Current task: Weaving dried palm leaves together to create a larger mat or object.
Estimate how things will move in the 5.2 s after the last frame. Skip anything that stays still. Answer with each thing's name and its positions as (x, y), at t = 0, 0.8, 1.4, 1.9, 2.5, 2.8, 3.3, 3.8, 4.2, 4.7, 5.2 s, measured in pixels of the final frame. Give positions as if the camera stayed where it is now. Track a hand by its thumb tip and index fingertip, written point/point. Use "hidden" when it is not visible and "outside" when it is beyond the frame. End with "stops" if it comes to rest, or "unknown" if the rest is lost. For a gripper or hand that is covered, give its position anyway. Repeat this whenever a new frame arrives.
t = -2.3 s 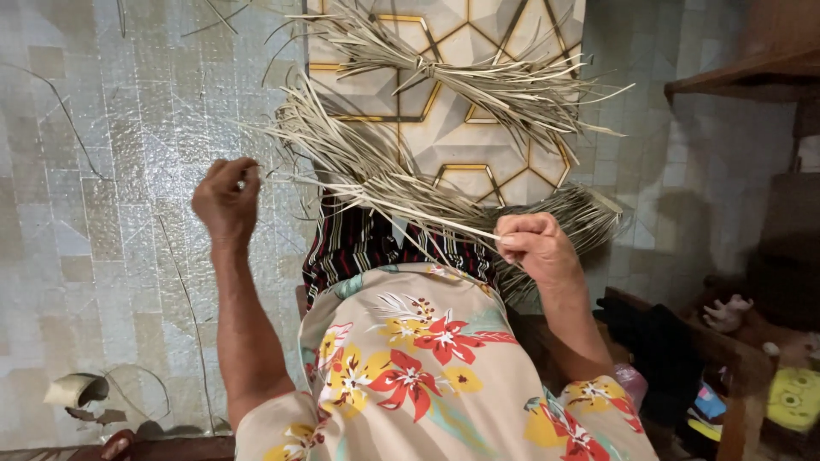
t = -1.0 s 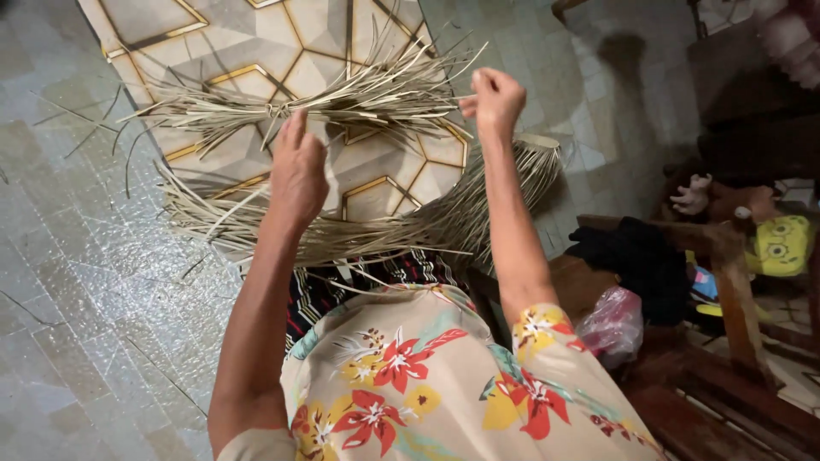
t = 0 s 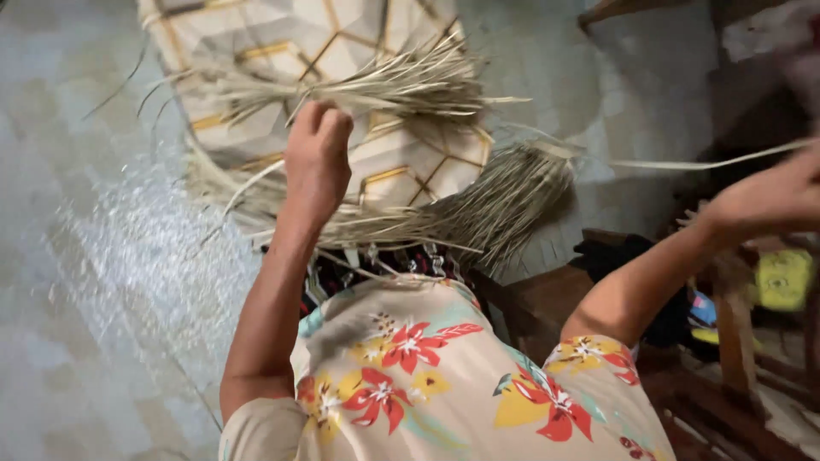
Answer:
single dried palm strip: hidden (313, 247) (289, 239) (301, 232) (330, 244) (304, 247) (324, 253) (300, 230) (330, 277) (306, 261) (314, 263)
left hand: (337, 136)/(340, 129) (304, 249)/(303, 254) (117, 305)/(112, 322) (247, 251)/(238, 246) (317, 273)/(312, 278) (261, 297)/(249, 296) (312, 246)/(306, 238) (208, 257)/(207, 259) (336, 258)/(339, 253) (231, 261)/(230, 254) (293, 256)/(295, 259)

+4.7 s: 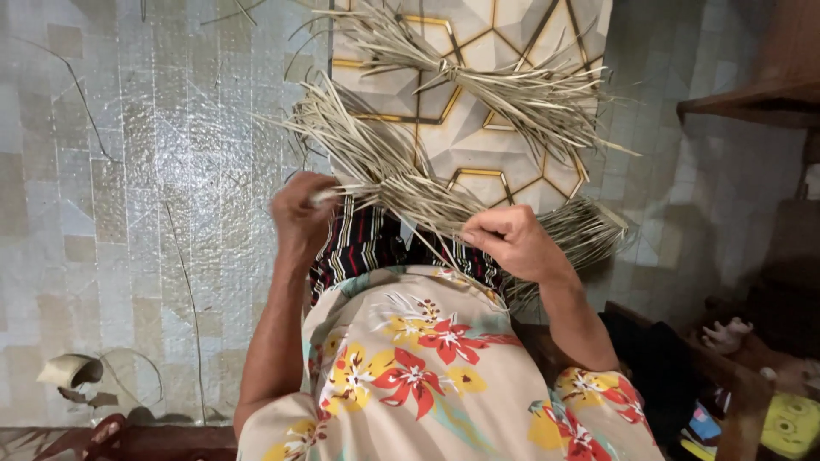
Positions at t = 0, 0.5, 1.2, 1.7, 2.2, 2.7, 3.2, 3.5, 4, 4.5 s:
single dried palm strip: (404, 215) (413, 219) (398, 211) (393, 193) (392, 188) hidden hidden hidden hidden hidden
left hand: (327, 190)/(332, 183) (398, 206)/(397, 209) (407, 198)/(404, 204) (370, 199)/(377, 211) (373, 202)/(376, 202) (333, 181)/(336, 176) (369, 180)/(371, 177) (368, 179)/(369, 177) (327, 174)/(329, 168) (365, 180)/(361, 180)
right hand: (467, 233)/(462, 240) (432, 228)/(430, 234) (411, 212)/(405, 210) (429, 193)/(422, 187) (411, 183)/(414, 187) (438, 169)/(435, 174) (419, 177)/(413, 179) (403, 188)/(400, 174) (412, 174)/(409, 169) (411, 175)/(408, 170)

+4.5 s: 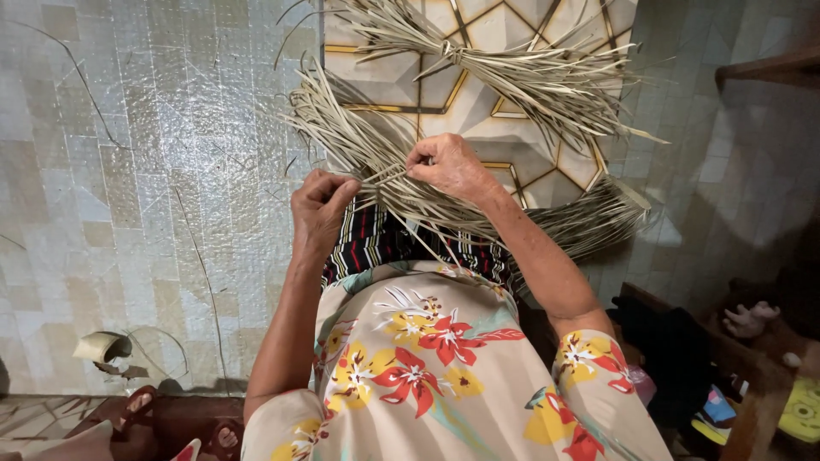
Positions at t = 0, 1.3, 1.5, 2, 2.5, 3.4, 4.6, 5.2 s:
partly woven bunch of dried palm strips: (391, 183) (393, 188) (391, 187) (388, 190) (389, 192) (382, 192) stops
left hand: (359, 184)/(356, 183) (374, 188)/(371, 184) (370, 184)/(367, 182) (369, 188)/(368, 185) (369, 191)/(369, 188) (367, 192)/(366, 191) (373, 199)/(372, 198) (372, 199)/(371, 200)
right hand: (410, 175)/(407, 169) (406, 174)/(404, 170) (403, 172)/(402, 173) (396, 181)/(398, 175) (394, 185)/(397, 177) (387, 212)/(389, 204) (383, 191)/(373, 187) (376, 191)/(388, 190)

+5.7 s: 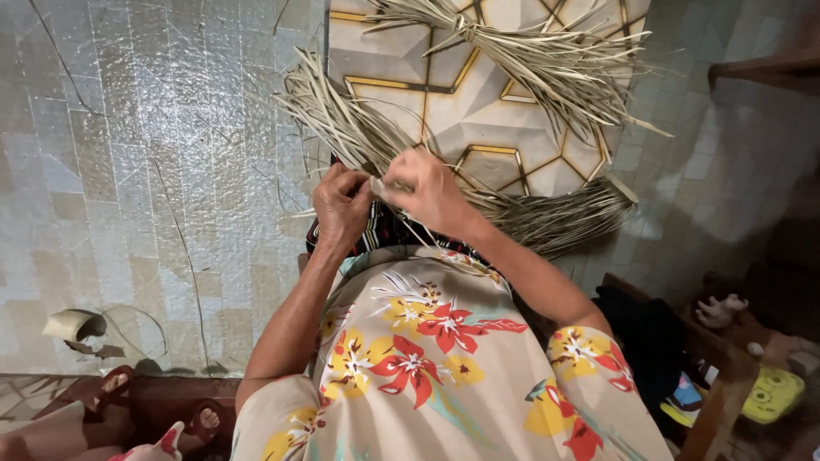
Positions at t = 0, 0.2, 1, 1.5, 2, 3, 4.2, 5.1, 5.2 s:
right hand: (385, 197)/(389, 189) (391, 196)/(389, 201) (387, 206)/(390, 199) (400, 198)/(409, 194) (396, 197)/(409, 205) (392, 178)/(406, 175) (398, 189)/(404, 173) (393, 176)/(394, 170) (394, 169)/(398, 169)

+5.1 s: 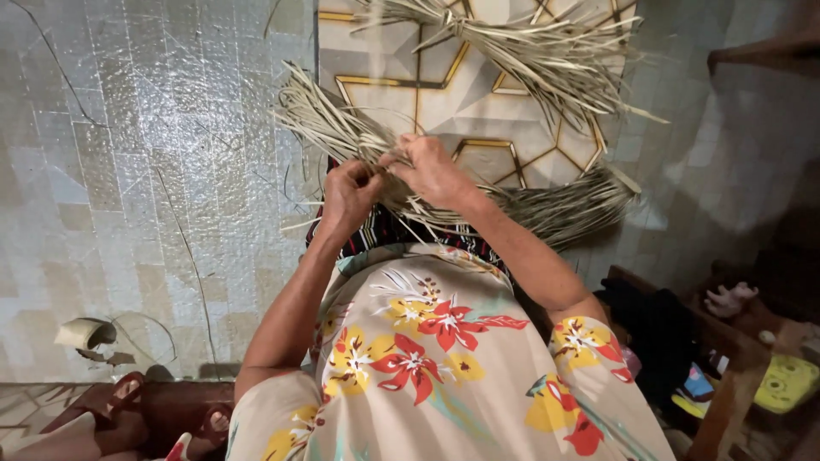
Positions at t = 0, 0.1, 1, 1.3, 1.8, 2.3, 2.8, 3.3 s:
right hand: (388, 174)/(389, 168) (389, 167)/(393, 167) (398, 189)/(415, 186) (397, 189)/(400, 186) (396, 180)/(384, 171) (384, 177)/(393, 169) (382, 177)/(394, 162) (390, 199)/(399, 192)

